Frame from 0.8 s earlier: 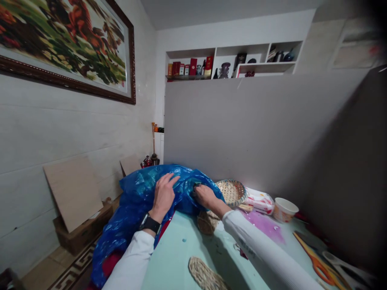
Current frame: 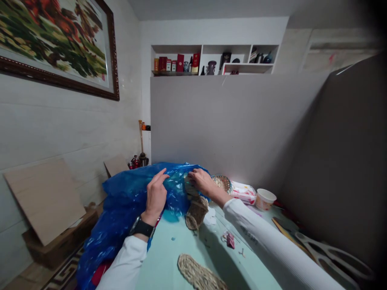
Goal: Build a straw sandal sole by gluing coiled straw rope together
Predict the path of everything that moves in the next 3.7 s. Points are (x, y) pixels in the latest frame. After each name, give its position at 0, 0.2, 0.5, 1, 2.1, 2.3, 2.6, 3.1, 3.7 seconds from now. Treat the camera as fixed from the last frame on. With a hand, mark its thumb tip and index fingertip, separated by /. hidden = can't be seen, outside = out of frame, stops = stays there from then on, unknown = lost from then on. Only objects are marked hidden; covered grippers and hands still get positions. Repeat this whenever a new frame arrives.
blue plastic bag: (140, 195) (140, 194) (138, 194) (143, 189) (148, 190) (147, 189) (145, 189) (145, 185) (149, 196)
bundle of dried straw husks: hidden hidden (187, 189) (190, 186) (202, 161) (209, 157) (214, 154) (229, 168) (226, 273)
left hand: (173, 179)/(172, 172) (174, 177)/(173, 171) (169, 178)/(173, 170) (164, 183)/(173, 169) (187, 193)/(187, 183) (186, 194)/(185, 186) (185, 197)/(184, 189) (187, 191)/(186, 183) unknown
right hand: (186, 181)/(186, 176) (186, 182)/(187, 178) (190, 189)/(189, 183) (195, 187)/(196, 181) (206, 154)/(208, 152) (218, 149)/(219, 147) (226, 140)/(226, 139) (224, 145)/(223, 146) (234, 271)/(227, 273)

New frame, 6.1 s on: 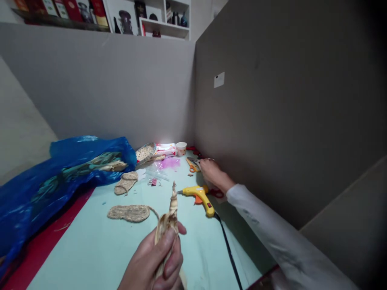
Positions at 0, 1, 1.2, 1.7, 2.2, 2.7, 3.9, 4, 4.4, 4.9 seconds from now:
bundle of dried straw husks: hidden (151, 226) (167, 231) (237, 252) (274, 275) (282, 280) outside outside outside outside
large white-handled scissors: (203, 164) (232, 236) (232, 264) outside outside outside outside outside outside outside
knotted husk tip: hidden (168, 187) (188, 194) (272, 230) (318, 256) (320, 256) (305, 274) (305, 275) outside (309, 272)
right hand: (196, 170)/(197, 164) (231, 279)/(214, 228) outside/(219, 250) outside outside outside/(282, 282) outside outside outside outside

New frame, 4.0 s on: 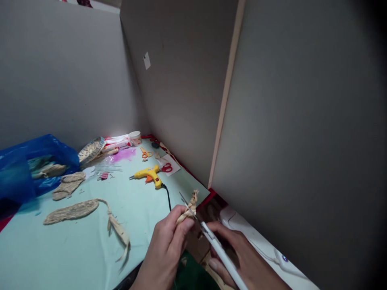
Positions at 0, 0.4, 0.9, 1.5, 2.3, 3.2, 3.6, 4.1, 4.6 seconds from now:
bundle of dried straw husks: (183, 216) (192, 220) (183, 213) (178, 229) outside (27, 201) (58, 204) outside (16, 198)
large white-handled scissors: (207, 230) (209, 233) (212, 232) (215, 233) (103, 180) (101, 180) (98, 164) (98, 170) (120, 172)
knotted husk tip: (194, 197) (201, 203) (195, 194) (202, 199) hidden hidden hidden hidden (89, 176)
left hand: (196, 214)/(195, 229) (195, 220)/(196, 243) (195, 211)/(191, 234) (201, 212)/(195, 230) (89, 169)/(83, 179) (86, 172)/(85, 169) (93, 154)/(93, 154) (81, 160)/(90, 161) (71, 166)/(71, 179)
right hand: (211, 263)/(200, 240) (212, 266)/(203, 244) (220, 266)/(207, 245) (219, 260)/(205, 241) (101, 196)/(103, 187) (101, 187)/(106, 186) (92, 174)/(98, 173) (93, 183)/(97, 181) (112, 183)/(120, 187)

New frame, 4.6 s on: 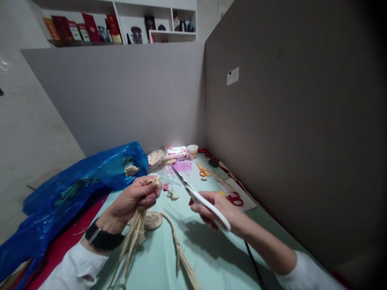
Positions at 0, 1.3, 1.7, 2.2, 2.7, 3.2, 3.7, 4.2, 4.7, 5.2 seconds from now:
bundle of dried straw husks: (138, 222) (141, 221) (137, 219) (139, 222) (153, 219) (186, 191) (213, 180) stops
large white-handled scissors: (198, 197) (213, 168) stops
knotted husk tip: (173, 195) (174, 188) (180, 185) hidden hidden hidden hidden hidden hidden hidden
long straw husk strip: hidden hidden hidden hidden hidden (228, 156) (219, 191) (166, 245) (175, 242) (183, 226)
left hand: (162, 182)/(157, 193) (167, 184)/(164, 184) (159, 177)/(153, 183) (163, 179)/(159, 183) (167, 176)/(165, 182) (179, 153)/(179, 154) unknown
right hand: (188, 208)/(191, 212) (174, 197)/(174, 192) (184, 187)/(180, 189) unknown

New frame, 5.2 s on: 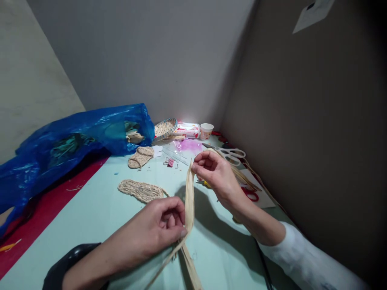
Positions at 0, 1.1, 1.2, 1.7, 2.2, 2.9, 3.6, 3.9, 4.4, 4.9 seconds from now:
long straw husk strip: (189, 213) (178, 232) (178, 231) (178, 235) (180, 235) (175, 239) (191, 226) (190, 226) (177, 229) (131, 207)
left hand: (185, 229)/(184, 227) (173, 184)/(167, 191) (174, 185)/(166, 192) (174, 187)/(169, 195) (171, 189)/(170, 200) (168, 189)/(170, 199) (170, 184)/(168, 194) (172, 182)/(170, 192) (170, 182)/(168, 190) (168, 184)/(164, 192)
right hand: (190, 164)/(197, 161) (166, 194)/(176, 178) (165, 193)/(176, 178) (168, 192)/(173, 183) (171, 193)/(173, 188) (164, 198)/(178, 188) (164, 191)/(173, 183) (168, 191)/(173, 181) (164, 189)/(173, 182) (166, 188)/(175, 179)

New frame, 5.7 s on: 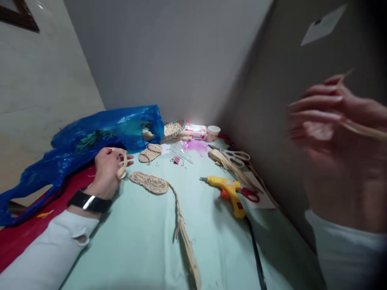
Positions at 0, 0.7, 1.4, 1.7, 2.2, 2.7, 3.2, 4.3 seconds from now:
long straw husk strip: (363, 129) (224, 189) (222, 192) (219, 221) (213, 230) (208, 221) (213, 222) (213, 214)
split straw husk piece: (123, 168) (197, 180) (195, 173) (194, 170) stops
coiled straw sole with braid tail: (149, 183) (149, 183) (149, 183) (149, 183) (153, 181) (153, 177) stops
left hand: (128, 142)/(127, 142) (205, 154)/(204, 152) (186, 160)/(186, 153) (174, 183)/(174, 185) (184, 203)/(177, 204) (182, 197)/(181, 198) (182, 198)/(176, 190) (177, 195)/(172, 203)
right hand: (321, 104)/(327, 84) (204, 155)/(207, 156) (195, 166)/(196, 169) (188, 199)/(193, 203) (177, 208)/(176, 199) (178, 195)/(181, 186) (176, 208)/(176, 194) (178, 203)/(179, 202)

